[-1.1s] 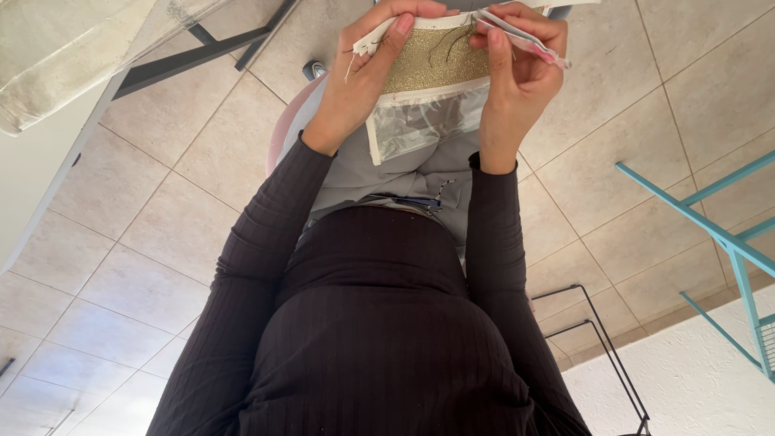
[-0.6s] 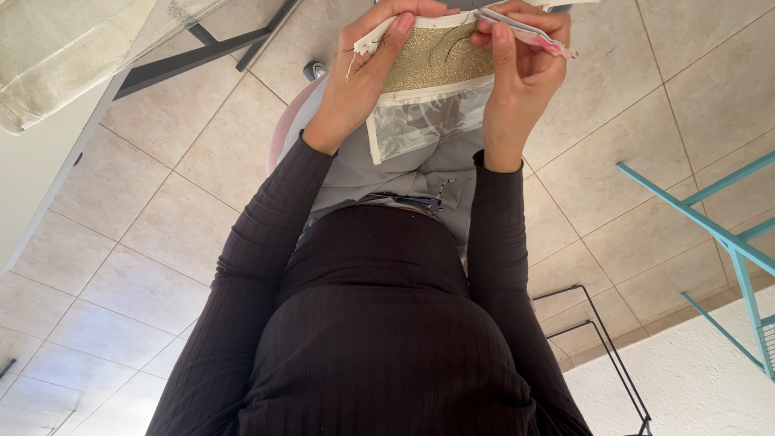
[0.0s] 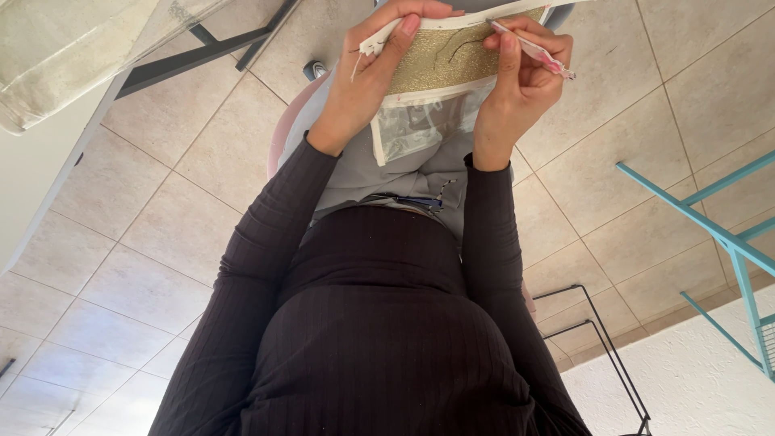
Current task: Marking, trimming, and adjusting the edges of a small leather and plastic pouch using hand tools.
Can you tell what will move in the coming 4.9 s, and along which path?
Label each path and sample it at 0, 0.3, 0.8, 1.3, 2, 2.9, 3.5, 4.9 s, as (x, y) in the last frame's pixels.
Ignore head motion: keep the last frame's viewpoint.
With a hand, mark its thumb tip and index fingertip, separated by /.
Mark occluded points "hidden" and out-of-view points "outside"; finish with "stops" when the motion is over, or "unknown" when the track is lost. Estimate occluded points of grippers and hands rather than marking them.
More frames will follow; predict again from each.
pink metal tweezers: (532, 48) (533, 47) (535, 52) (474, 64) (488, 62) (504, 55) (506, 102) (515, 76)
loose dark threads: (455, 46) (457, 43) (452, 44) (447, 45) (440, 47) (450, 47) (459, 42) hidden
left hand: (414, 16)/(448, 14) (417, 15)/(450, 16) (412, 15)/(441, 9) (420, 17)/(439, 9) (418, 16)/(438, 7) (424, 21)/(444, 8) (413, 20)/(418, 7) outside
right hand: (511, 31)/(504, 36) (514, 30)/(512, 38) (511, 35)/(517, 35) (458, 44)/(462, 45) (471, 43)/(480, 44) (488, 31)/(489, 36) (482, 79)/(495, 88) (490, 67)/(504, 73)

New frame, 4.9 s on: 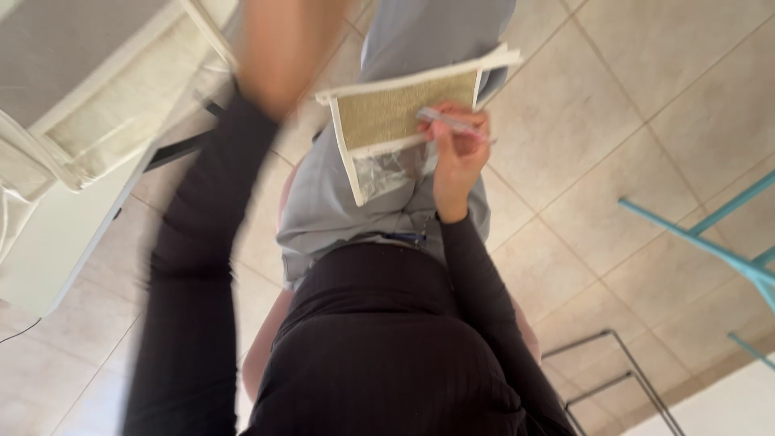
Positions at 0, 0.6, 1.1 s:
pink metal tweezers: (457, 125) (486, 151) (488, 139)
left hand: (399, 53)/(394, 44) outside (327, 118)/(313, 73)
right hand: (435, 120)/(447, 124) (461, 143)/(472, 142) (468, 131)/(475, 133)

